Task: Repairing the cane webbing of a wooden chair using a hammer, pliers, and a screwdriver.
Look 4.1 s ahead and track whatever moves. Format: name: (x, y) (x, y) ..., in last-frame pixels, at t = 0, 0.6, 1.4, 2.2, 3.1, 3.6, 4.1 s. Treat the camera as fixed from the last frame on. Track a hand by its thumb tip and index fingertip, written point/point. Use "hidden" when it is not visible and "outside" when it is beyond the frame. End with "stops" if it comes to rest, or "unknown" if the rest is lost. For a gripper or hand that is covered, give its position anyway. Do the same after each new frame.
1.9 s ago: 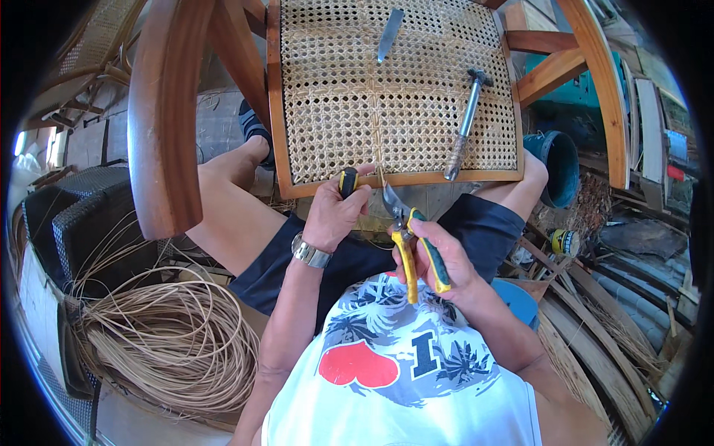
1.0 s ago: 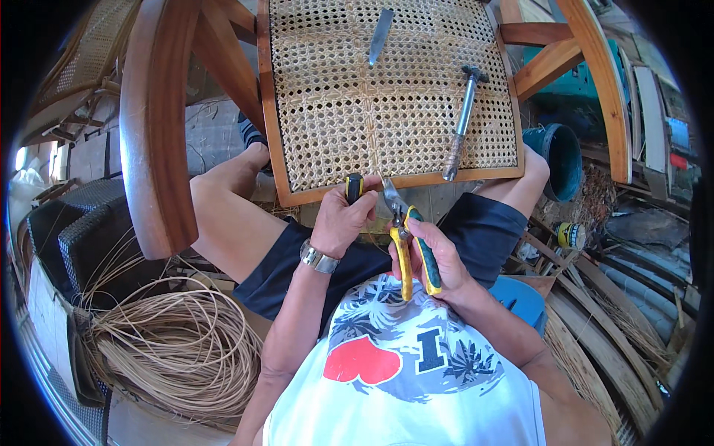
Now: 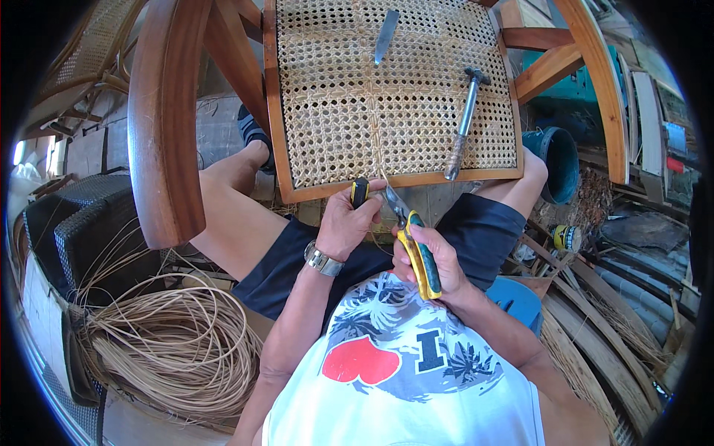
yellow and green handled pruning shears: (409, 231) (559, 249) (499, 88) stops
black and yellow screwdriver: (360, 194) (346, 197) (289, 134) (501, 239) (447, 206) (534, 265) (514, 310)
left hand: (381, 198)/(384, 187) (373, 200)/(373, 200) (424, 119)/(398, 122) (503, 246)/(504, 223) (456, 218)/(447, 201) (527, 272)/(522, 247) (427, 200)/(416, 190)
right hand: (416, 226)/(397, 231) (553, 247)/(557, 239) (522, 219)/(504, 212) (554, 381)/(551, 386) (466, 341)/(467, 340) (510, 276)/(517, 248) (509, 313)/(519, 315)

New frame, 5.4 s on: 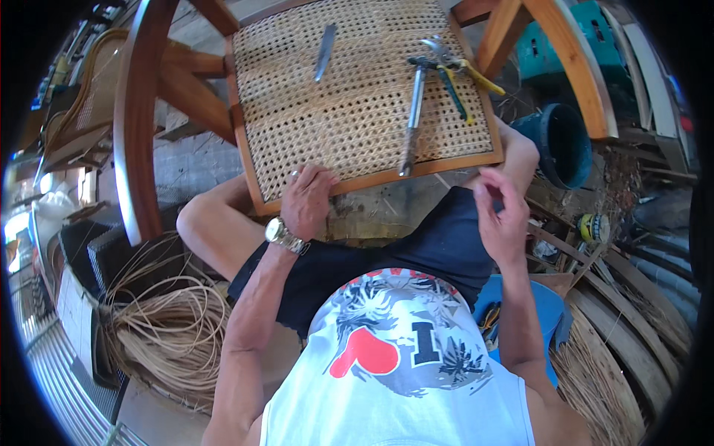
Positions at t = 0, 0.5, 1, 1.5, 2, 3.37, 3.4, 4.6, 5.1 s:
black and yellow screwdriver: hidden hidden (527, 315) (527, 315) (521, 317) (375, 149) (374, 150) (333, 181) (339, 181)
metal ball-peen hammer: (414, 114) (414, 114) (414, 114) (414, 114) (414, 114) (414, 114) (414, 114) (417, 114) (393, 134)
left hand: (326, 187)/(333, 182) (336, 192)/(340, 187) (326, 186)/(327, 180) (305, 168)/(303, 163) (308, 172)/(306, 168) (330, 168)/(329, 163) (330, 168)/(328, 163) (347, 189)/(337, 161) (363, 173)/(350, 185)
right hand: (480, 186)/(485, 176) (340, 69)/(362, 56) (431, 122)/(460, 99) (519, 333)/(518, 333) (516, 327)/(523, 327) (374, 139)/(381, 136) (372, 140)/(380, 137) (404, 116)/(424, 92) (418, 160)/(413, 138)

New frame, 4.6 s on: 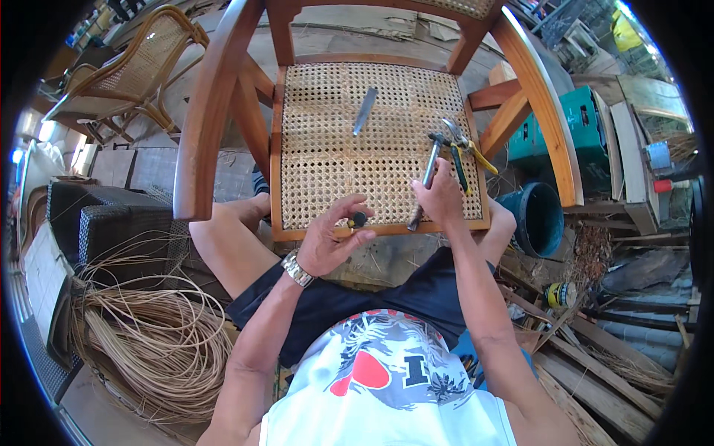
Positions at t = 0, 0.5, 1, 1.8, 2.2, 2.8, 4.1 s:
metal ball-peen hammer: (427, 180) (419, 190) (463, 231) (399, 232) (559, 96) (422, 179) (499, 80)
left hand: (367, 229)/(365, 204) (385, 218)/(370, 227) (382, 216)/(374, 223) (382, 219)/(374, 226) (375, 197)/(369, 214) (379, 206)/(362, 220) (368, 195)/(359, 214)
right hand: (416, 180)/(435, 162) (433, 214)/(429, 197) (439, 253)/(437, 217) (421, 256)/(409, 219) (554, 132)/(552, 112) (454, 206)/(454, 198) (514, 89)/(527, 79)

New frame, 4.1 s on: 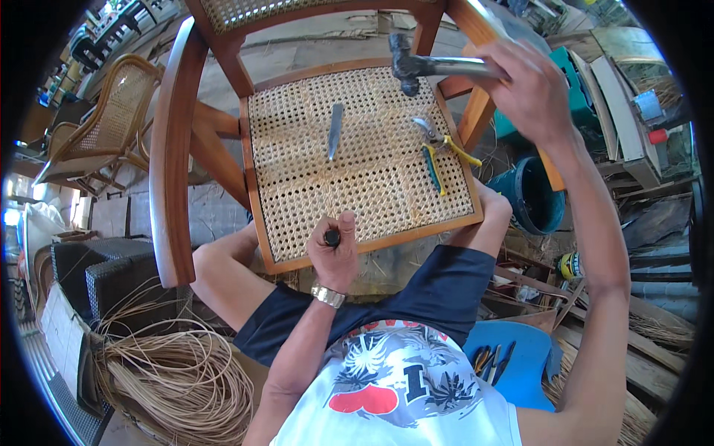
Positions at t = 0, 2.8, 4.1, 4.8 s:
black and yellow screwdriver: (331, 237) (327, 230) (350, 232) (355, 230)
metal ball-peen hammer: (454, 67) hidden (386, 254) (419, 175)
left hand: (344, 215)/(340, 234) (343, 208)/(339, 232) (373, 222)/(365, 237) (377, 224)/(365, 238)
right hand: (473, 73)/(486, 58) (447, 47)/(481, 54) (413, 274)/(420, 266) (439, 205)/(444, 207)

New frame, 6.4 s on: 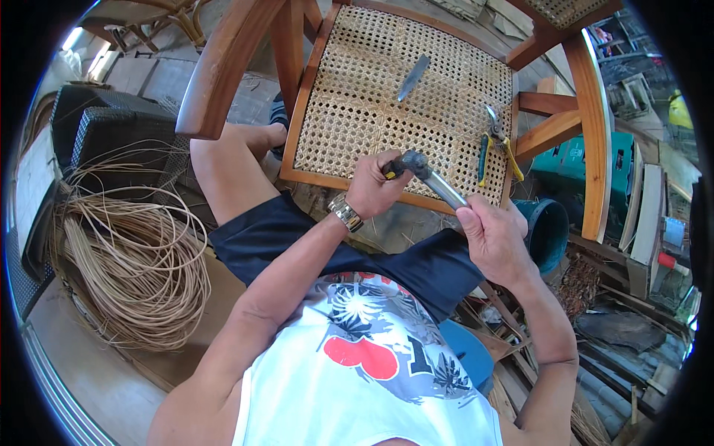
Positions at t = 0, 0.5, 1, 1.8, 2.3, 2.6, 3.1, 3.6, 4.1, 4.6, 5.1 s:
black and yellow screwdriver: (392, 169) (399, 173) (392, 174) (383, 164) (343, 142) (334, 151) (341, 150) (364, 168) (364, 170) (367, 168) (367, 165)
metal ball-peen hammer: (446, 192) (459, 185) (550, 93) (556, 90) (569, 142) (571, 143) (571, 143) (455, 148) (422, 192) (480, 182) (495, 233)
left hand: (413, 168)/(406, 175) (417, 169)/(395, 178) (413, 161)/(401, 176) (415, 174)/(390, 184) (359, 110)/(349, 138) (344, 119)/(339, 143) (358, 127)/(350, 148) (388, 160)/(374, 176) (391, 171)/(377, 183) (398, 160)/(376, 178) (396, 146)/(380, 169)
right hand: (460, 209)/(465, 209) (479, 207)/(481, 222) (556, 104)/(552, 128) (555, 56)/(544, 79) (565, 55)/(550, 80) (567, 59)/(548, 83) (566, 57)/(548, 81) (479, 189)/(484, 188) (441, 217)/(447, 208) (484, 211)/(477, 210) (493, 245)/(477, 240)

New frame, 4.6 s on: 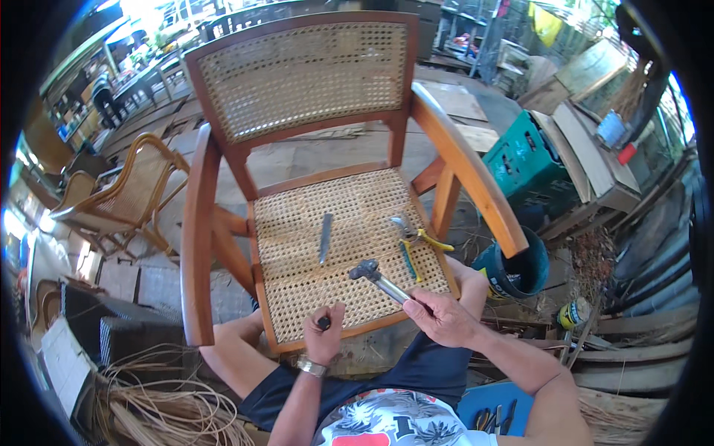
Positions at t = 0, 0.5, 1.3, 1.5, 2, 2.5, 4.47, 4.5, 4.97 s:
black and yellow screwdriver: (324, 322) (321, 321) (302, 312) (305, 310) (332, 315) (333, 316) (306, 305) (306, 306) (352, 316)
metal ball-peen hammer: (393, 291) (438, 312) (432, 318) (429, 317) (401, 318) (366, 331) (434, 322) (434, 322) (416, 324)
left hand: (341, 306)/(334, 325) (333, 298)/(333, 319) (307, 284)/(309, 309) (313, 285)/(314, 308) (350, 301)/(344, 319) (351, 305)/(346, 321) (311, 280)/(315, 304) (310, 280)/(314, 304) (366, 299)/(358, 318)
right hand: (406, 309)/(406, 309) (441, 321)/(429, 325) (436, 325)/(423, 332) (434, 324)/(421, 331) (409, 336)/(405, 327) (385, 339)/(384, 325) (438, 334)/(427, 335) (437, 334)/(427, 334) (426, 336)/(423, 334)

